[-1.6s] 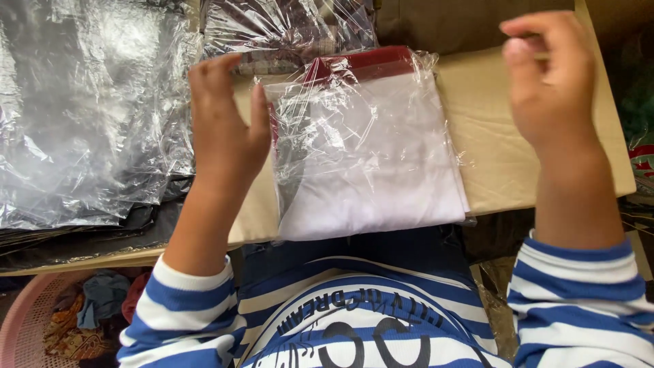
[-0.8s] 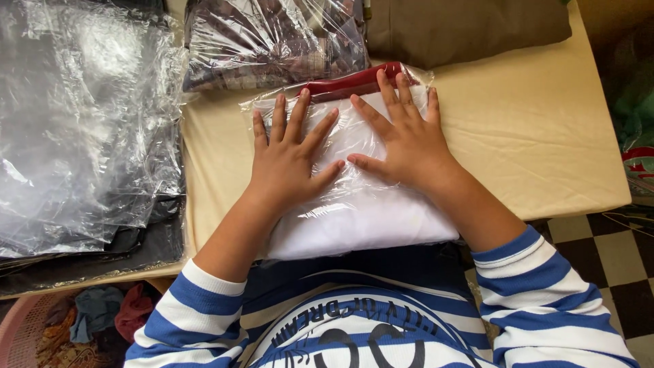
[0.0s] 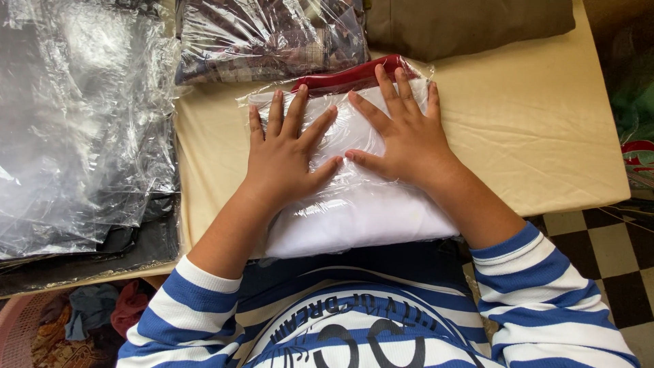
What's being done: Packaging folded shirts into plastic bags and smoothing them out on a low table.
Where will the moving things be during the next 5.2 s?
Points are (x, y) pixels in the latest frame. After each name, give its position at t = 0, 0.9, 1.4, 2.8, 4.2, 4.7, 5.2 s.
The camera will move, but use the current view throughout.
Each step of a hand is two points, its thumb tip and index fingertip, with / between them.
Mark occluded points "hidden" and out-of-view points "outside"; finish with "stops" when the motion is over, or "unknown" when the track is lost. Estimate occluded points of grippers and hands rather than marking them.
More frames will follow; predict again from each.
left hand: (340, 159)/(332, 107) (317, 136)/(316, 100) (345, 157)/(339, 96) (347, 230)/(344, 141) (345, 179)/(333, 96) (344, 162)/(328, 85) (355, 196)/(338, 121)
right hand: (348, 155)/(354, 96) (414, 102)/(411, 48) (355, 156)/(360, 83) (377, 220)/(366, 124) (366, 174)/(361, 87) (394, 145)/(376, 65) (358, 199)/(361, 117)

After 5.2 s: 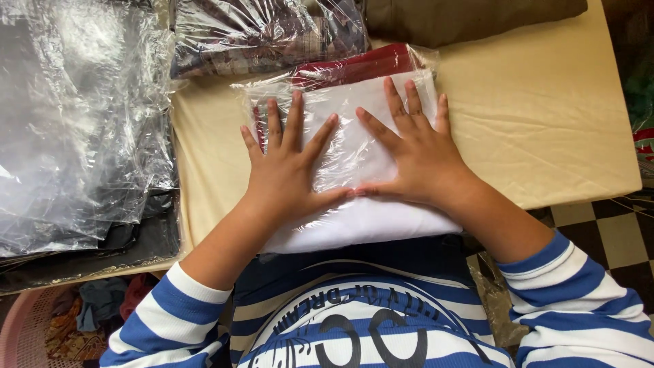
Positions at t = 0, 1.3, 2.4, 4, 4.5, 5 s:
white polo shirt with red collar in clear plastic bag: (353, 153) (355, 177) stops
left hand: (354, 192)/(335, 115) (352, 166)/(362, 116) (348, 172)/(356, 123) unknown
right hand: (358, 194)/(359, 110) outside outside outside outside outside

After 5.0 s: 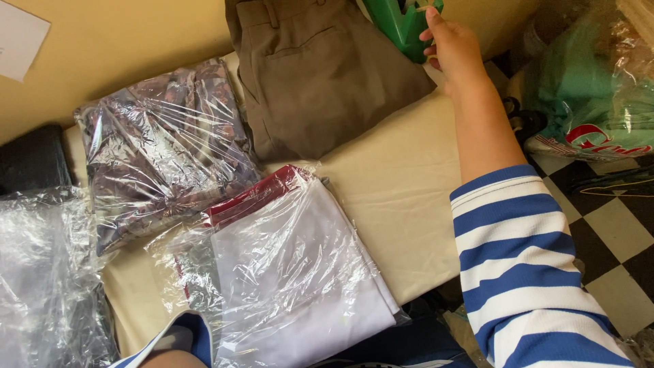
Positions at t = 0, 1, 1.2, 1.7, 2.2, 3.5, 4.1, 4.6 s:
strip of clear tape: hidden hidden hidden hidden hidden (452, 53) (272, 335) outside
right hand: (435, 10)/(426, 37) (427, 27)/(421, 48) (426, 30)/(420, 48) (426, 32)/(420, 49) (425, 33)/(419, 47) (481, 56)/(454, 73) outside/(278, 353) outside/(258, 367)

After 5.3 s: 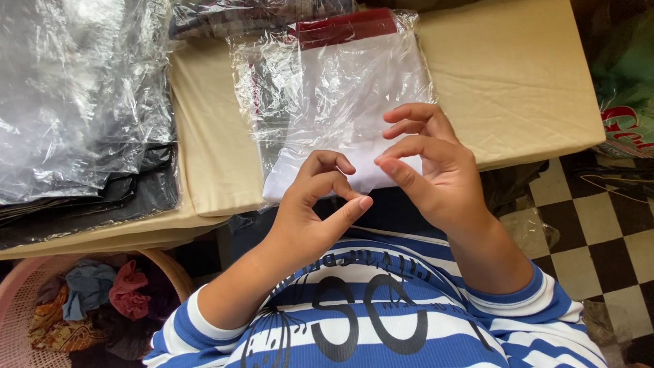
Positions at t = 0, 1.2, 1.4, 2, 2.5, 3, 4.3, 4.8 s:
white polo shirt with red collar in clear plastic bag: (339, 105) (345, 107) (347, 107) (345, 111) (346, 112) (344, 112) (351, 113) (352, 112)
strip of clear tape: (368, 179) hidden hidden (361, 138) (358, 139) (355, 139) (356, 143) hidden
left hand: (364, 205)/(355, 211) (343, 133)/(344, 133) (342, 131)/(346, 127) (340, 136)/(341, 130) (344, 149)/(345, 148) (344, 150)/(345, 149) (344, 148)/(345, 148) (340, 164)/(346, 153)
right hand: (381, 171)/(381, 169) (381, 148)/(399, 87) (378, 158)/(398, 84) (381, 140)/(402, 76) (386, 135)/(397, 84) (364, 139)/(363, 138) (362, 156)/(362, 132) (420, 129)/(409, 108)

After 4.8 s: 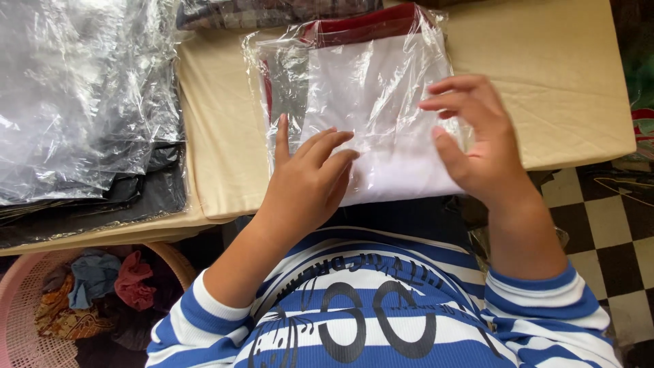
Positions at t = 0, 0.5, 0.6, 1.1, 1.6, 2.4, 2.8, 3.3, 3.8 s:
white polo shirt with red collar in clear plastic bag: (360, 108) (366, 111) (366, 110) (550, 97) (395, 131) outside outside outside outside
left hand: (346, 162)/(352, 152) (357, 189)/(341, 138) (357, 188)/(342, 138) (316, 170)/(317, 132) (296, 136)/(278, 116) outside outside (264, 26)/outside (240, 18)/outside
right hand: (430, 128)/(419, 105) (439, 90)/(442, 91) (438, 92)/(438, 97) outside/(556, 21) (414, 67)/(412, 46) outside outside outside outside

